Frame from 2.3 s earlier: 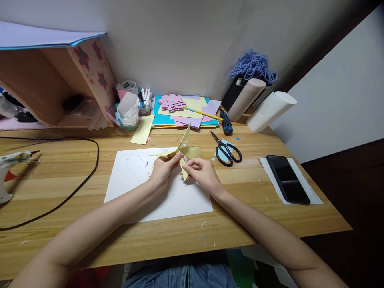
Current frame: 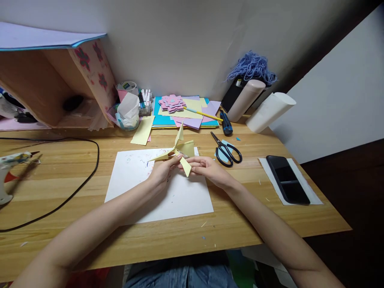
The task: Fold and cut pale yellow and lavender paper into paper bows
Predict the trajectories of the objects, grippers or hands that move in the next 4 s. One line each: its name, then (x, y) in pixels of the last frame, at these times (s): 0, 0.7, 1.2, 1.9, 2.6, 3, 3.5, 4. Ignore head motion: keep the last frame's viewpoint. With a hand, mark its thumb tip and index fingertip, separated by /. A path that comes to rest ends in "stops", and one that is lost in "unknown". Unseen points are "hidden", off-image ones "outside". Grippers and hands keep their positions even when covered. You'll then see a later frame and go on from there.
folded pale yellow paper bow: (179, 152) (187, 154) (185, 155) (185, 153) (184, 155) (183, 156) (185, 165) (185, 163)
left hand: (184, 155)/(181, 155) (188, 159)/(187, 158) (186, 155)/(186, 158) (181, 155)/(179, 141) (181, 155)/(177, 144) (181, 156)/(178, 146) (182, 167)/(175, 161) (187, 165)/(187, 139)
right hand: (188, 170)/(182, 165) (195, 157)/(197, 157) (194, 160)/(191, 157) (194, 156)/(194, 155) (196, 163)/(190, 152) (194, 161)/(190, 154) (201, 168)/(198, 171) (204, 170)/(198, 173)

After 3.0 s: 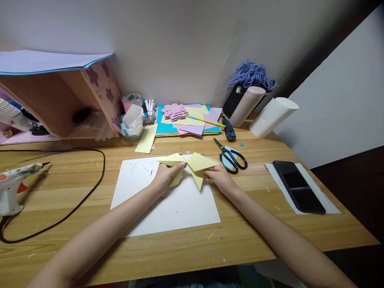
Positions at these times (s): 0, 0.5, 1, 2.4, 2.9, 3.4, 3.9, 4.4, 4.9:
folded pale yellow paper bow: (187, 163) (189, 173) (189, 171) (186, 167) stops
left hand: (185, 164)/(182, 153) (186, 175)/(179, 169) (191, 173)/(190, 147) (190, 164)/(190, 162) (191, 165)/(189, 164) (190, 167)/(186, 165) (188, 166)/(188, 162) (191, 167)/(190, 162) (192, 168)/(193, 163)
right hand: (198, 168)/(194, 161) (205, 176)/(202, 179) (209, 178)/(203, 182) (201, 164)/(205, 152) (196, 165)/(199, 171) (198, 164)/(199, 156) (197, 173)/(196, 171) (198, 166)/(198, 169) (196, 167)/(199, 170)

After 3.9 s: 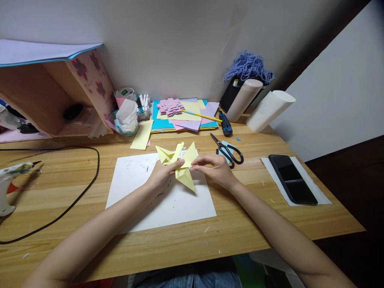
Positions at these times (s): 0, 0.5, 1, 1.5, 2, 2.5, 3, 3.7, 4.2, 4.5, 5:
left hand: (184, 162)/(184, 158) (187, 163)/(186, 158) (188, 164)/(189, 159) (189, 166)/(188, 163) (188, 168)/(187, 163) (188, 169)/(187, 161) (185, 169)/(187, 158) (187, 167)/(183, 157) (188, 166)/(186, 165) (186, 167)/(184, 163) (185, 168)/(183, 165)
right hand: (193, 168)/(192, 166) (194, 162)/(194, 164) (192, 163)/(195, 165) (191, 163)/(195, 165) (191, 161)/(201, 161) (190, 166)/(202, 158) (195, 159)/(194, 152) (194, 161)/(197, 159) (191, 165)/(187, 162) (193, 167)/(186, 163) (199, 172)/(187, 168)

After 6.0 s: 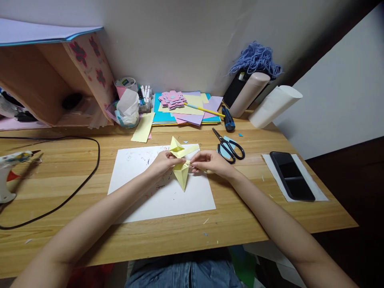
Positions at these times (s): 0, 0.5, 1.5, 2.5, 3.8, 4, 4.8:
folded pale yellow paper bow: (182, 160) (183, 161) (185, 162) (186, 160) (186, 161) (187, 164) (188, 171)
left hand: (188, 161)/(185, 159) (189, 162)/(184, 158) (188, 162)/(185, 158) (188, 161)/(184, 165) (188, 160)/(183, 166) (189, 163)/(184, 168) (188, 170)/(184, 174)
right hand: (193, 165)/(191, 163) (192, 165)/(193, 167) (199, 168)/(192, 165) (196, 157)/(199, 150) (196, 155)/(197, 149) (193, 157)/(193, 160) (194, 168)/(193, 169)

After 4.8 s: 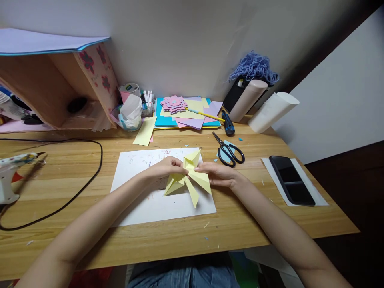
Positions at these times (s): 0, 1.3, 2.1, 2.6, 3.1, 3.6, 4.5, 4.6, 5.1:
folded pale yellow paper bow: (189, 174) (188, 165) (187, 166) (189, 166) (189, 167) (186, 173) (184, 167) stops
left hand: (189, 173)/(185, 177) (187, 162)/(186, 166) (185, 162)/(181, 168) (188, 162)/(183, 169) (188, 164)/(185, 169) (190, 171)/(185, 178) (190, 163)/(189, 167) (191, 163)/(190, 167) (192, 169)/(190, 169)
right hand: (195, 171)/(193, 172) (193, 165)/(189, 165) (194, 169)/(186, 167) (191, 167)/(191, 168) (192, 169)/(192, 169) (194, 172)/(190, 171) (196, 163)/(195, 165) (196, 161)/(197, 162) (195, 161)/(197, 161)

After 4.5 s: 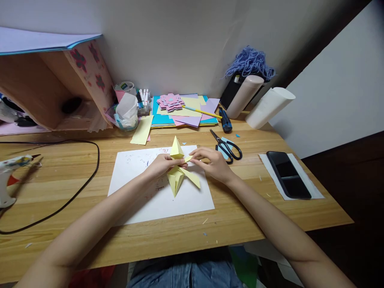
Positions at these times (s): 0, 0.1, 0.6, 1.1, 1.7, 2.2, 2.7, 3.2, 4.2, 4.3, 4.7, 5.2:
folded pale yellow paper bow: (181, 166) (181, 166) (183, 167) (182, 165) (184, 166) (183, 166) (183, 166) (184, 166) (181, 164) (178, 161) (171, 157) (161, 146)
black scissors: (225, 146) (225, 146) (225, 146) (225, 146) (225, 146) (225, 146) (225, 146) (225, 146) (225, 146) (225, 146) (222, 144) (225, 134)
left hand: (188, 162)/(187, 165) (188, 161)/(188, 165) (190, 167)/(188, 167) (188, 161)/(187, 165) (188, 164)/(184, 169) (189, 164)/(187, 166) (188, 165)/(187, 167) (187, 163)/(188, 167) (185, 162)/(185, 165) (183, 160)/(185, 163) (179, 156)/(178, 161) (169, 144)/(168, 150)
right hand: (193, 161)/(193, 162) (193, 159)/(194, 160) (192, 159)/(195, 159) (194, 156)/(199, 153) (195, 155)/(200, 153) (194, 157)/(198, 153) (190, 164)/(192, 155) (196, 157)/(195, 158) (193, 153)/(193, 160) (192, 157)/(191, 161) (211, 147)/(210, 149) (218, 141)/(225, 142)

